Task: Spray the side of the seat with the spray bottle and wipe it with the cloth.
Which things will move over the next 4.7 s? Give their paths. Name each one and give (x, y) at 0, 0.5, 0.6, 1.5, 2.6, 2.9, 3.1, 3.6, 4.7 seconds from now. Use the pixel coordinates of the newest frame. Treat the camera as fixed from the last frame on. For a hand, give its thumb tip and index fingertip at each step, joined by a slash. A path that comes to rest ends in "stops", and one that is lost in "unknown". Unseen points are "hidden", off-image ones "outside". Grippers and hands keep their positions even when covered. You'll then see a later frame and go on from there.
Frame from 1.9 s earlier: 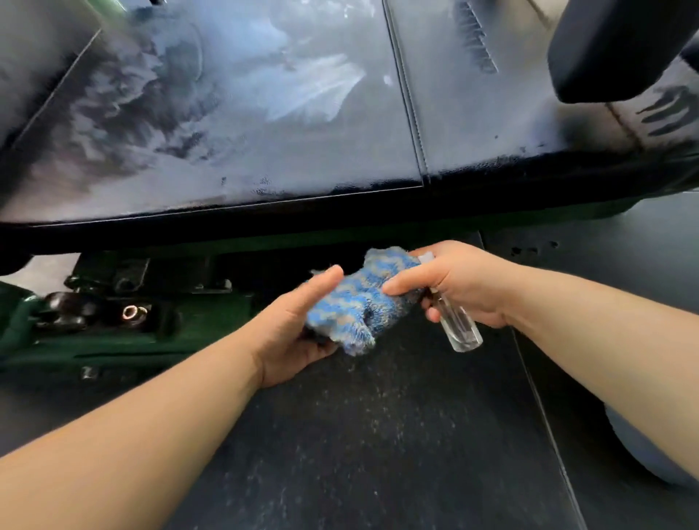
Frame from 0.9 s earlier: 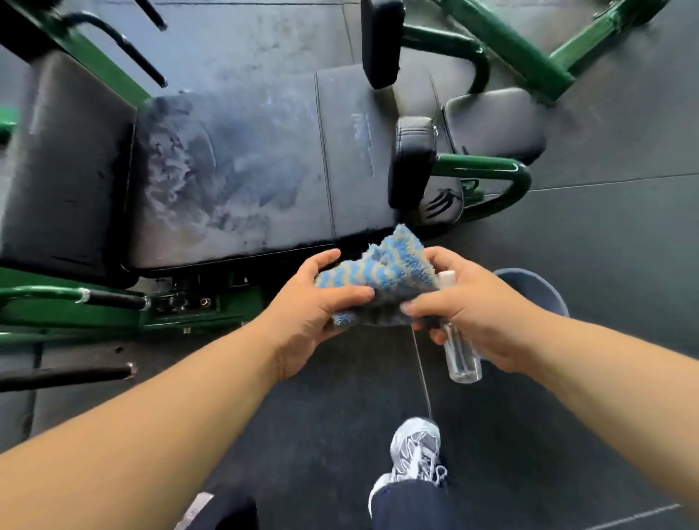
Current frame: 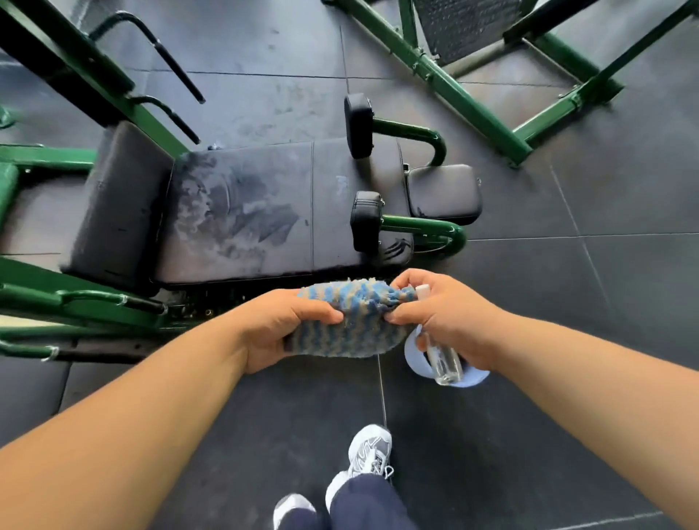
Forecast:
blue and grey striped cloth: (349, 317) (330, 237) (331, 229) (333, 206) (330, 215) (333, 222) (335, 221) (331, 212) (329, 215)
small clear spray bottle: (439, 348) (417, 241) (420, 232) (359, 222) (334, 226) hidden hidden hidden hidden
left hand: (347, 325)/(356, 305) (327, 230)/(325, 221) (328, 223)/(327, 214) (333, 206)/(336, 196) (328, 215)/(330, 205) (331, 220)/(335, 212) (335, 222)/(339, 213) (333, 213)/(335, 205) (331, 218)/(335, 210)
right hand: (387, 321)/(392, 303) (399, 213)/(393, 207) (398, 203)/(395, 204) (361, 212)/(352, 206) (342, 233)/(339, 219) (349, 240)/(345, 231) (350, 216)/(342, 198) (327, 191)/(349, 206) (349, 222)/(335, 239)

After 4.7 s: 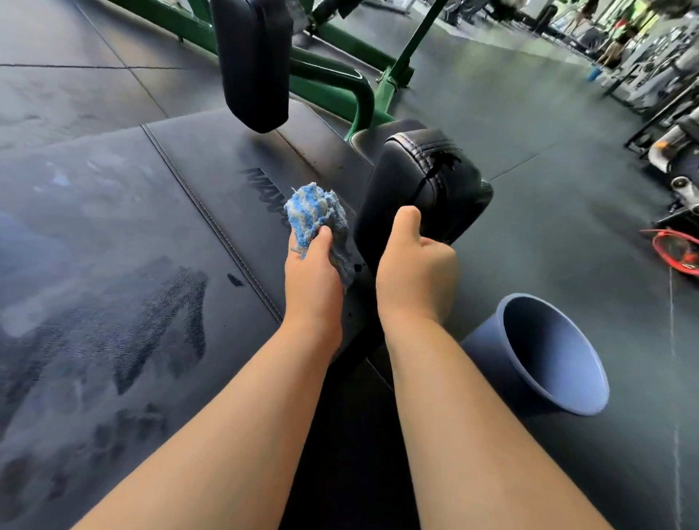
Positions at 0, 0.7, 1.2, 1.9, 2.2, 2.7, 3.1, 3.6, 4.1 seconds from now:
blue and grey striped cloth: (319, 224) (395, 321) (397, 397) (453, 280) (457, 216) (421, 245) (440, 223) (452, 183) (422, 161)
small clear spray bottle: hidden (448, 332) (416, 425) (410, 427) stops
left hand: (328, 227)/(327, 206) (395, 319)/(412, 301) (402, 381)/(385, 375) (451, 266)/(457, 279) (364, 169)/(382, 160) (369, 158)/(388, 174) (368, 167)/(385, 179) (356, 162)/(397, 177) (332, 168)/(377, 177)
right hand: (410, 206)/(388, 265) (455, 305)/(438, 324) (414, 423)/(413, 413) (440, 296)/(444, 275) (449, 236)/(452, 225) (414, 259)/(419, 251) (442, 236)/(440, 226) (459, 197)/(446, 174) (442, 182)/(402, 157)

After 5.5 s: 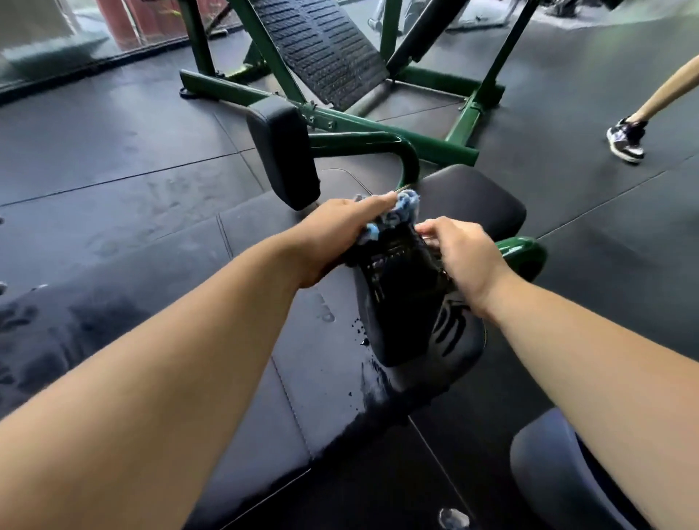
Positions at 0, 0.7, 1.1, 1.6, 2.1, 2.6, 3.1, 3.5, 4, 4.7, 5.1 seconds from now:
blue and grey striped cloth: (391, 213) (350, 279) (352, 309) (345, 296) (347, 295) (365, 220) (361, 353) (379, 380) (374, 384) (367, 336) (365, 328)
left hand: (393, 206)/(401, 225) (385, 270)/(393, 284) (358, 318)/(375, 316) (358, 294)/(352, 276) (356, 286)/(355, 258) (351, 231)/(365, 209) (352, 349)/(365, 332) (374, 399)/(386, 357) (356, 388)/(376, 360) (344, 325)/(354, 321) (359, 314)/(346, 316)
right hand: (420, 225)/(403, 241) (416, 199)/(391, 230) (410, 213)/(389, 236) (403, 247)/(394, 222) (408, 247)/(391, 221) (409, 249)/(396, 223) (482, 310)/(462, 289) (441, 358)/(428, 326) (383, 405)/(399, 373) (405, 356)/(406, 349) (437, 364)/(430, 336)

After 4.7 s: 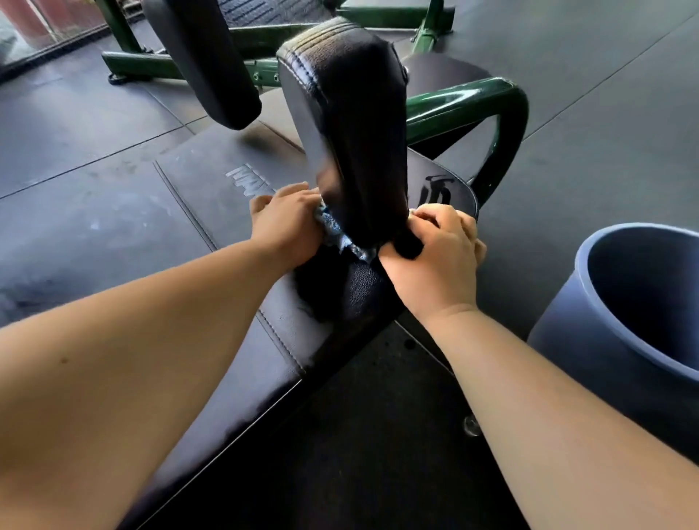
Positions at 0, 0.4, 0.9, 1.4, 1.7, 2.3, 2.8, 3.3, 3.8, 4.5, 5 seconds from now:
blue and grey striped cloth: (343, 237) (340, 232) (325, 225) (343, 239) (315, 177) (304, 147) (315, 47) (296, 141) (310, 158) (367, 143) (349, 111)
left hand: (312, 226)/(325, 225) (330, 218)/(315, 222) (328, 258)/(306, 259) (334, 245)/(334, 215) (308, 181)/(319, 180) (304, 130)/(289, 116) (332, 30)/(333, 42) (343, 79)/(365, 94) (300, 112)/(313, 103) (359, 81)/(355, 61) outside/(345, 7)
right hand: (387, 238)/(387, 232) (425, 236)/(411, 211) (426, 239)/(413, 221) (426, 212)/(413, 199) (406, 139)/(390, 142) (396, 106)/(352, 137) (404, 23)/(375, 36) (383, 34)/(365, 20) (396, 36)/(363, 30) (392, 180)/(406, 163) (389, 134)/(393, 131)

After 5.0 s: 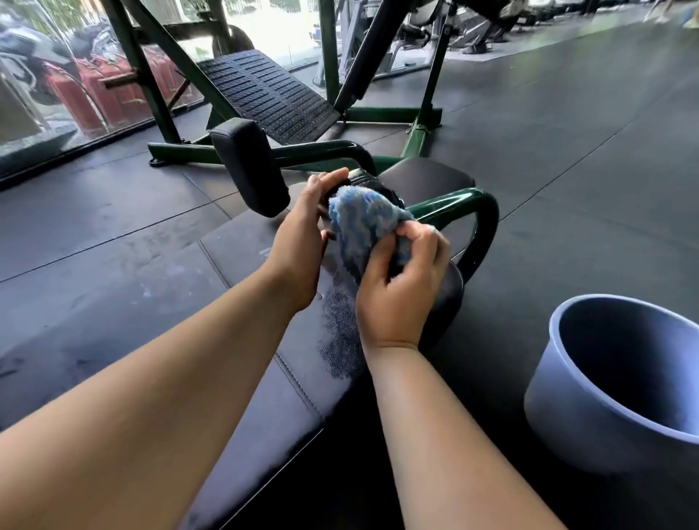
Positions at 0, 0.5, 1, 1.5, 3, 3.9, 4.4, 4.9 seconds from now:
blue and grey striped cloth: (366, 227) (401, 271) (402, 303) (393, 327) (357, 314) (418, 250) (457, 256) (517, 444)
left hand: (336, 174)/(364, 172) (328, 193)/(345, 169) (348, 299)/(346, 278) (380, 334)/(358, 308) (344, 329)/(352, 325) (358, 324)/(354, 306) (362, 335)/(369, 312) (509, 507)/(493, 450)
right hand: (393, 243)/(395, 238) (424, 284)/(425, 272) (416, 260)/(385, 281) (409, 313)/(399, 313) (414, 315)/(408, 307) (429, 264)/(415, 247) (467, 272)/(455, 250) (526, 443)/(502, 414)

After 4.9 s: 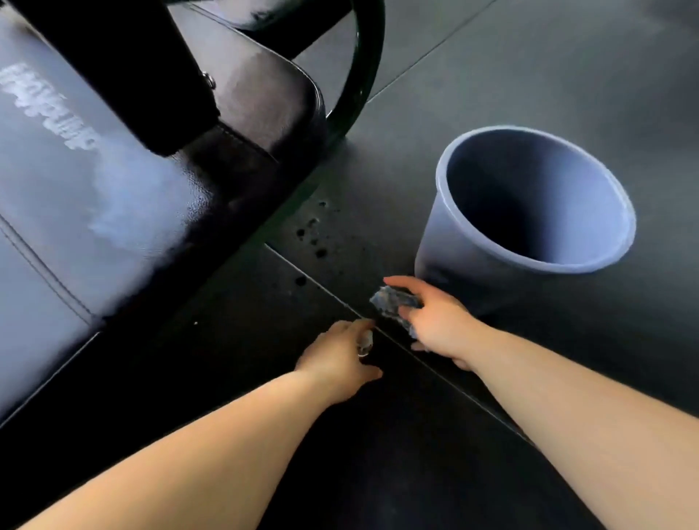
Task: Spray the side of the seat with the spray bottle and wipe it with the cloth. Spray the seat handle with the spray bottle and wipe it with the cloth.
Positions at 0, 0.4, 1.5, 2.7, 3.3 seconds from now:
blue and grey striped cloth: (393, 305) (401, 329) hidden hidden hidden
small clear spray bottle: (364, 342) (371, 319) hidden hidden hidden
left hand: (382, 365)/(372, 315) (378, 314)/(373, 300) unknown
right hand: (402, 302)/(380, 277) (392, 327)/(368, 295) unknown

